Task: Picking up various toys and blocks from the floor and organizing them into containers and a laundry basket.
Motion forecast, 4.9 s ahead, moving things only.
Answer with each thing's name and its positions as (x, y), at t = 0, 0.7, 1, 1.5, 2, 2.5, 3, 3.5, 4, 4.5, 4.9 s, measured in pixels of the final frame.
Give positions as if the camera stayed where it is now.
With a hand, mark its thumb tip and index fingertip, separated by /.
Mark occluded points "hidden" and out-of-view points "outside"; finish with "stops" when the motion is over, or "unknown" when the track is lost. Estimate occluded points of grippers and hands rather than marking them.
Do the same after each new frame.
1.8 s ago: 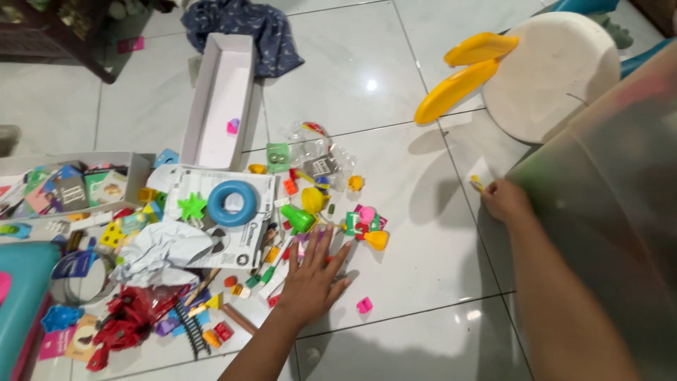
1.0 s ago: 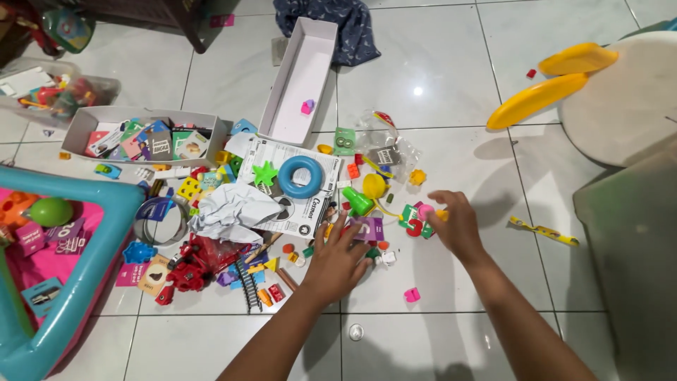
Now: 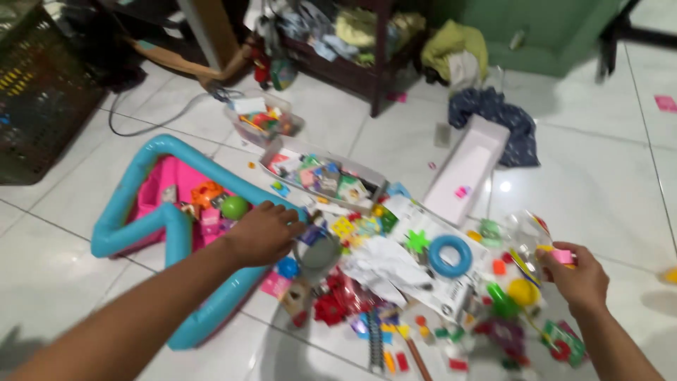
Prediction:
yellow and pink toy blocks: (560, 256) (301, 153) (294, 150) (340, 176) (407, 128) (406, 148) (267, 115) stops
blue and pink inflatable tray: (196, 228) (213, 220) (206, 229) (173, 222) (164, 226) (164, 226) (164, 226) (164, 226) (184, 233) (202, 120) (199, 48)
small round yellow toy piece: hidden (299, 144) (293, 148) (285, 154) stops
left hand: (288, 247)/(298, 233) (284, 214)/(285, 195) (260, 235)/(262, 210) (233, 180)/(231, 167) (240, 137)/(235, 115) (231, 114)/(236, 93) (234, 130)/(234, 108) (214, 126)/(219, 96) (85, 207)/(31, 195) (62, 106)/(58, 95) (33, 17)/outside
right hand: (542, 256)/(556, 250) (294, 137)/(286, 141) (278, 138)/(282, 134) (321, 162)/(326, 157) (404, 121)/(406, 111) (395, 145)/(398, 143) (251, 107)/(261, 84) (403, 184)/(412, 173) (235, 226)/(257, 212) (245, 63)/(256, 47) outside

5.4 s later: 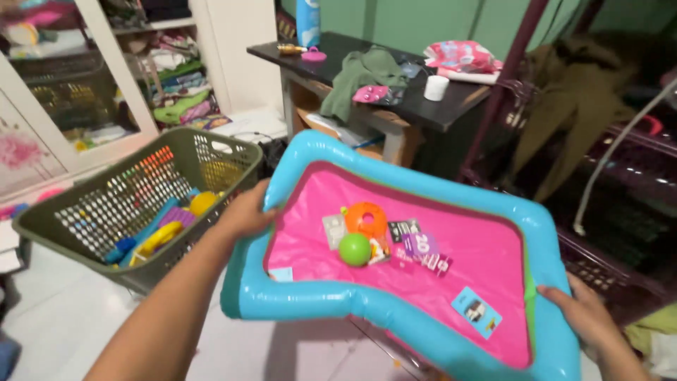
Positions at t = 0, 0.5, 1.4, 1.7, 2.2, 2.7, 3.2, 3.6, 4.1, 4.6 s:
blue and pink inflatable tray: (400, 259) (301, 299) (291, 298) stops
green ball: (354, 250) (354, 250) (354, 250) (354, 250) (354, 250) (354, 250) (354, 250) (354, 250) (354, 250) (287, 303)
stack of picture cards: (417, 243) (417, 243) (417, 243) (290, 274) (301, 279) (305, 300) (327, 346) (333, 315) outside outside
small bunch of orange and grey cards: (378, 250) (378, 250) (378, 250) (267, 271) (270, 273) (269, 275) (271, 276) (305, 273) (400, 342) hidden
left hand: (277, 213)/(273, 181) (222, 257)/(220, 229) (278, 312)/(287, 273) (287, 295)/(279, 263) (286, 292)/(279, 269) (281, 298)/(285, 275) (286, 293)/(283, 289) (318, 283)/(320, 277) (408, 338)/(412, 342) (287, 324)/(300, 305)
right hand: (542, 288)/(547, 273) (391, 344)/(405, 328) (286, 306)/(314, 277) (289, 306)/(306, 283) (311, 293)/(315, 287) (312, 305)/(318, 299) (322, 365)/(325, 356) (330, 312)/(342, 310) (458, 378)/outside (336, 342)/(339, 331)

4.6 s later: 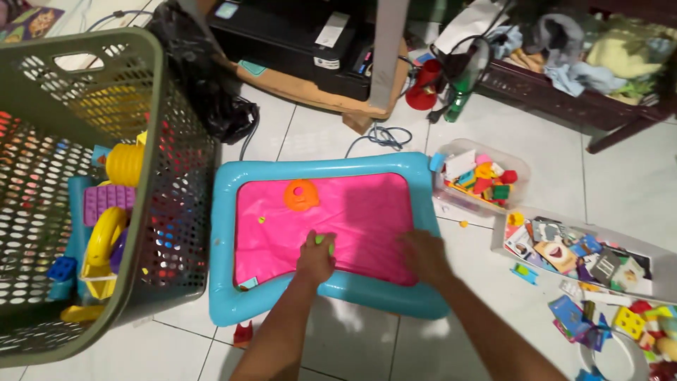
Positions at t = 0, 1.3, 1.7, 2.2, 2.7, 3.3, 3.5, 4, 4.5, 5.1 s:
blue and pink inflatable tray: (326, 231) (326, 231) (326, 231) (326, 231) (326, 231) (326, 231) (326, 231) (323, 236) (331, 242) (330, 246)
green ball: (324, 243) (458, 211) (318, 168) (121, 197) stops
orange plastic toy: (301, 195) (339, 186) (165, 123) (147, 199) stops
red toy block: (243, 334) (243, 334) (243, 334) (243, 334) (311, 284) (388, 227) (461, 172) (470, 169) stops
small light blue card: (249, 284) (249, 284) (249, 284) (249, 284) (249, 284) (250, 286) (251, 287) (252, 289) (237, 263) (233, 261)
tiny green toy piece: (261, 220) (261, 220) (261, 220) (261, 220) (261, 220) (261, 220) (261, 220) (261, 220) (261, 220) (363, 207)
left hand: (333, 260)/(335, 233) (327, 195)/(330, 175) (137, 143)/(90, 116) (197, 307)/(185, 285) (252, 331)/(256, 326) (268, 259)/(267, 234) (256, 265)/(259, 259) (245, 283)/(250, 278) (244, 264)/(237, 259) (240, 268)/(243, 261)
right hand: (400, 252)/(397, 239) (434, 210)/(458, 186) (293, 150)/(281, 165) (318, 236)/(310, 240) (324, 299)/(322, 286) (383, 214)/(379, 215) (448, 180)/(473, 178) (312, 309)/(315, 283) (317, 297)/(318, 283) (299, 239)/(296, 236)

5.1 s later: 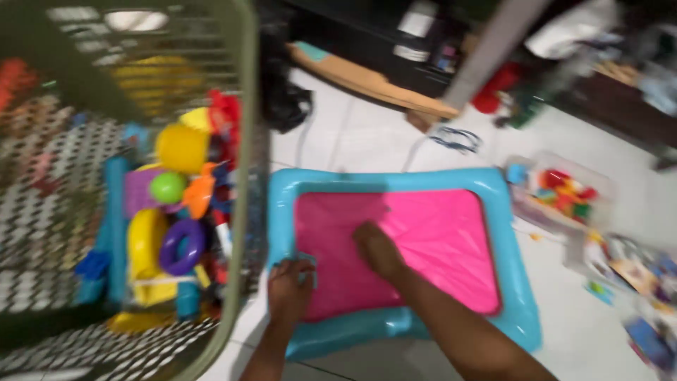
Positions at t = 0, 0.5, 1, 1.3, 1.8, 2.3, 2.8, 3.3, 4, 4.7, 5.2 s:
blue and pink inflatable tray: (397, 254) (397, 254) (397, 251) (437, 231) (461, 242) (393, 217) (388, 204) (502, 207) outside (194, 60) hidden
small light blue card: (306, 269) (419, 229) (90, 278) hidden hidden hidden hidden hidden hidden hidden hidden
tiny green toy piece: (446, 219) (568, 210) hidden hidden hidden hidden hidden hidden hidden hidden hidden
left hand: (308, 276)/(311, 268) (383, 235)/(400, 224) (112, 250)/(85, 219) (221, 274)/(202, 241) (434, 275)/(417, 243) (418, 254)/(419, 251) (370, 204)/(365, 188) (428, 222)/(400, 185) outside (166, 360)/(147, 351) (247, 346)/(233, 327)
right hand: (361, 246)/(357, 242) (549, 211)/(556, 193) (441, 300)/(442, 274) (573, 241)/(546, 227) (518, 261)/(496, 256) (486, 248)/(457, 241) (456, 261)/(426, 257) (533, 229)/(549, 193) outside (325, 306)/(298, 283) (341, 302)/(333, 300)

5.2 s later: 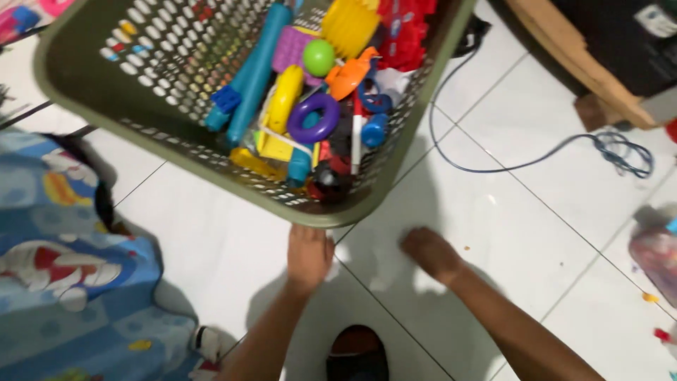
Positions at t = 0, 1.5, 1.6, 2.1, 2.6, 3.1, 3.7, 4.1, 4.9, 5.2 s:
left hand: (330, 239)/(324, 216) (632, 280)/(642, 277) outside (549, 258)/(555, 227) (585, 277)/(586, 269) outside (662, 312)/(667, 312) outside outside (664, 232)/(670, 215)
right hand: (417, 251)/(409, 245) outside outside outside outside outside outside outside outside outside

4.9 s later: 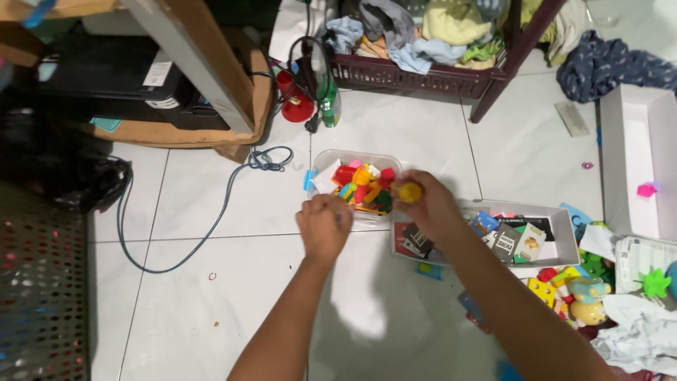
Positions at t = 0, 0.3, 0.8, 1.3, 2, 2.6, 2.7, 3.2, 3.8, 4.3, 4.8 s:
small round yellow toy piece: (409, 192) (364, 187) (75, 271) hidden hidden hidden hidden hidden hidden hidden hidden
olive green laundry basket: (40, 286) (40, 286) outside outside (87, 335) stops
long white box of cards: (487, 235) (487, 235) hidden hidden (475, 236) (436, 301) (419, 304) (336, 288) (334, 297) (342, 304) (361, 306)
small blue and green toy: (428, 271) (428, 271) (428, 271) (428, 271) (428, 271) (428, 271) (428, 271) (428, 271) (428, 270) (448, 273) (413, 238)
left hand: (351, 211)/(340, 198) (210, 254)/(206, 239) outside (101, 363)/(54, 333) (361, 316)/(362, 298) (368, 310)/(361, 299) (350, 314)/(345, 307) (269, 318)/(272, 314) (261, 332)/(265, 327) (270, 332)/(274, 323) (304, 302)/(311, 293)
right hand: (415, 173)/(407, 175) (365, 193)/(352, 173) (37, 307)/(27, 280) (73, 297)/(53, 254) (503, 294)/(498, 268) (509, 349)/(506, 338) (491, 352)/(494, 331) (561, 306)/(572, 283) (441, 281)/(434, 265) (451, 289)/(449, 265) (417, 262)/(407, 235)

